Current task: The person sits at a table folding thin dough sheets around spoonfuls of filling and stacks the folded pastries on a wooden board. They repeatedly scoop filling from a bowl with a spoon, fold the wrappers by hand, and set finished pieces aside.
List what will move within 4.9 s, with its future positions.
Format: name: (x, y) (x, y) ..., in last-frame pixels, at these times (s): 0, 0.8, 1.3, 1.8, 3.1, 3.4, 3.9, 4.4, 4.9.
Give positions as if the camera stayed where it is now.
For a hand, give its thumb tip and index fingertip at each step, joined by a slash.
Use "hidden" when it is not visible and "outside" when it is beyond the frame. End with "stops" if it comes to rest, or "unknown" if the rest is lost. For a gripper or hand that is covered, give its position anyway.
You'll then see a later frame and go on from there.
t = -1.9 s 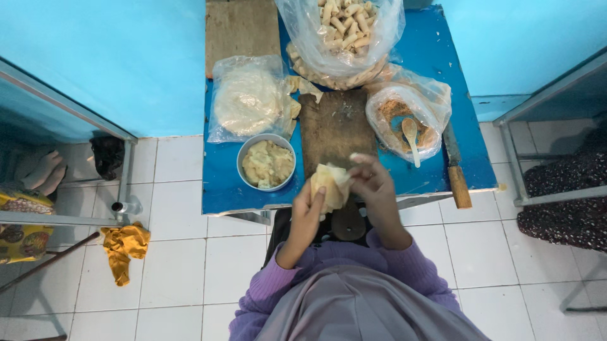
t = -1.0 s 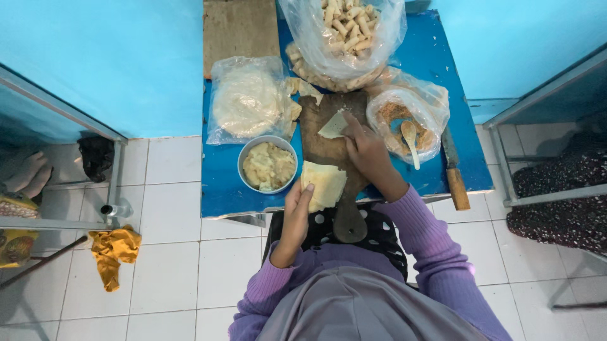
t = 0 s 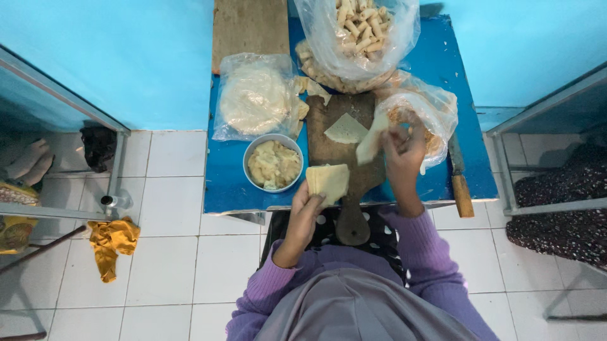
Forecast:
thin dough sheet: (371, 140) (348, 137) (348, 137) (348, 137) (348, 137) (348, 137) hidden hidden hidden
thin dough sheet: hidden hidden hidden (333, 179) (379, 148) (353, 133) (352, 137) (349, 144) (349, 144)
left hand: (321, 195)/(323, 172) (309, 189)/(317, 171) (311, 192)/(323, 175) (319, 198)/(326, 175) stops
right hand: (385, 133)/(402, 114) (338, 168)/(346, 146) (331, 212)/(331, 187) (333, 201)/(332, 179) (395, 138)/(409, 121) (352, 145)/(354, 128) (344, 151)/(346, 133) (371, 151)/(376, 130) (372, 152)/(380, 127)

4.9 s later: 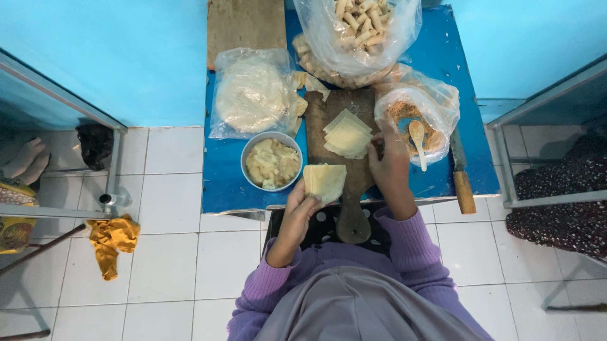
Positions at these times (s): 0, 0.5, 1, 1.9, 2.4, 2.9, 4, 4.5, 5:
thin dough sheet: hidden hidden hidden hidden hidden hidden hidden (335, 175) (379, 157)
right hand: (371, 147)/(379, 121) (373, 144)/(381, 118) (370, 142)/(374, 116) (333, 195)/(334, 177) (335, 199)/(340, 173) (329, 201)/(340, 175) (403, 157)/(407, 144) (326, 205)/(333, 187) (406, 149)/(418, 134)

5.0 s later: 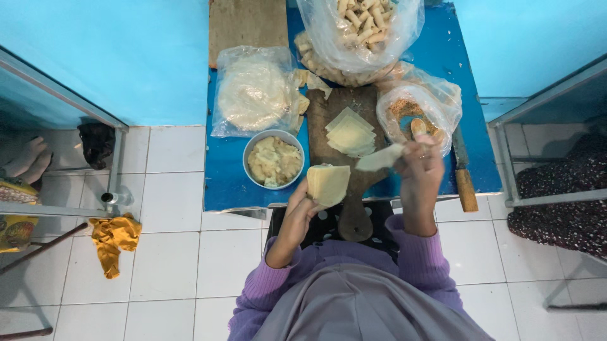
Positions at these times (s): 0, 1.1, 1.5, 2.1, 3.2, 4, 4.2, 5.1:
thin dough sheet: (380, 158) (350, 141) (351, 143) (351, 143) hidden hidden hidden hidden
thin dough sheet: hidden hidden hidden (336, 179) (351, 140) (354, 151) (354, 151) hidden
thin dough sheet: hidden hidden hidden hidden hidden hidden (332, 181) (357, 148)
right hand: (407, 150)/(418, 136) (372, 141)/(374, 135) (340, 198)/(349, 172) (332, 203)/(338, 190) (349, 158)/(358, 144) (326, 206)/(333, 191) (331, 202)/(336, 188) (352, 164)/(358, 156)

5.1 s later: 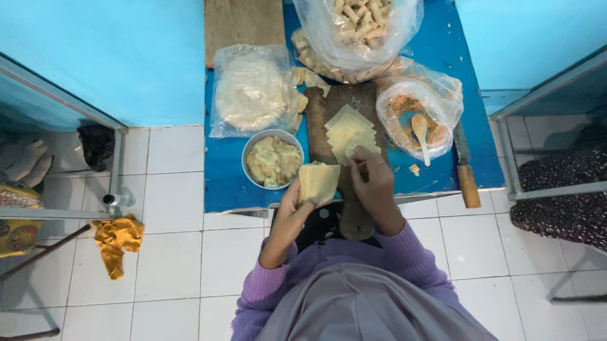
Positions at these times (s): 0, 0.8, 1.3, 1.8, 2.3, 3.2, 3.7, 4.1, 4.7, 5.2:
stack of thin dough wrappers: (319, 183) (320, 183) (318, 182) (324, 181) (323, 181) (326, 186) (313, 183) (305, 181) (293, 125) (329, 90)
thin dough sheet: hidden hidden hidden hidden (338, 179) (358, 177) (361, 153) (357, 158) (362, 162) (362, 162)
left hand: (314, 203)/(312, 167) (316, 202)/(315, 166) (312, 200)/(313, 167) (312, 201)/(320, 168) (318, 203)/(320, 168) (318, 206)/(323, 171) (303, 202)/(306, 165) (294, 203)/(298, 164) (278, 128)/(278, 108) (330, 78)/(321, 67)
right hand: (352, 162)/(357, 153) (370, 161)/(382, 143) (378, 158)/(379, 140) (326, 205)/(332, 192) (331, 206)/(336, 184) (373, 169)/(380, 154) (372, 157)/(377, 152) (342, 171)/(344, 166) (378, 158)/(385, 145) (374, 160)/(380, 147)

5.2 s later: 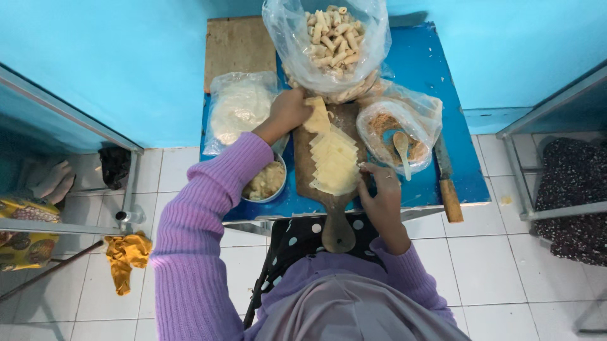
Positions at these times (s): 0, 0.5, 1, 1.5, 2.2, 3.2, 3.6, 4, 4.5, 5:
stack of thin dough wrappers: (316, 115) (297, 117) stops
bowl of pale paste: (262, 176) (262, 176) (262, 176) (262, 176) (260, 176) (274, 183) stops
left hand: (318, 104)/(310, 94) (291, 106)/(279, 92) (313, 194)/(314, 172) (318, 183)/(318, 174) (278, 199)/(223, 163) (289, 203)/(255, 167) (287, 204)/(257, 168) (283, 204)/(252, 167) stops
right hand: (360, 179)/(365, 167) (359, 181)/(364, 169) (360, 177)/(361, 162) (361, 178)/(361, 162) (324, 193)/(301, 175) (309, 195)/(290, 190) (301, 198)/(284, 189) (301, 197)/(280, 189) (310, 196)/(287, 190) (322, 204)/(296, 196)

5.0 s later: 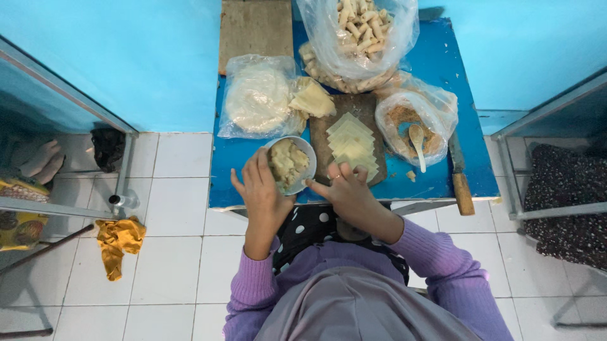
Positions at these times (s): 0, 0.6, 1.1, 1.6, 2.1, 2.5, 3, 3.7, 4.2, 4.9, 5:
bowl of pale paste: (289, 165) (293, 167) (294, 167) (293, 166) (294, 166) (295, 167) (283, 165) (275, 166) stops
left hand: (295, 189)/(265, 148) (297, 191)/(271, 149) (296, 192)/(273, 150) (297, 191)/(268, 151) (300, 191)/(271, 150) (301, 191)/(273, 152) (297, 191)/(254, 149) (344, 189)/(342, 162) (343, 187)/(341, 164) (341, 182)/(342, 164) (342, 180)/(343, 166)
right hand: (334, 190)/(308, 180) (339, 185)/(317, 178) (336, 186)/(312, 176) (338, 189)/(312, 183) (329, 182)/(311, 183) (333, 185)/(312, 181) (343, 185)/(328, 174) (357, 169)/(348, 156) (352, 167)/(357, 146) (358, 171)/(352, 149) (360, 168)/(353, 144)

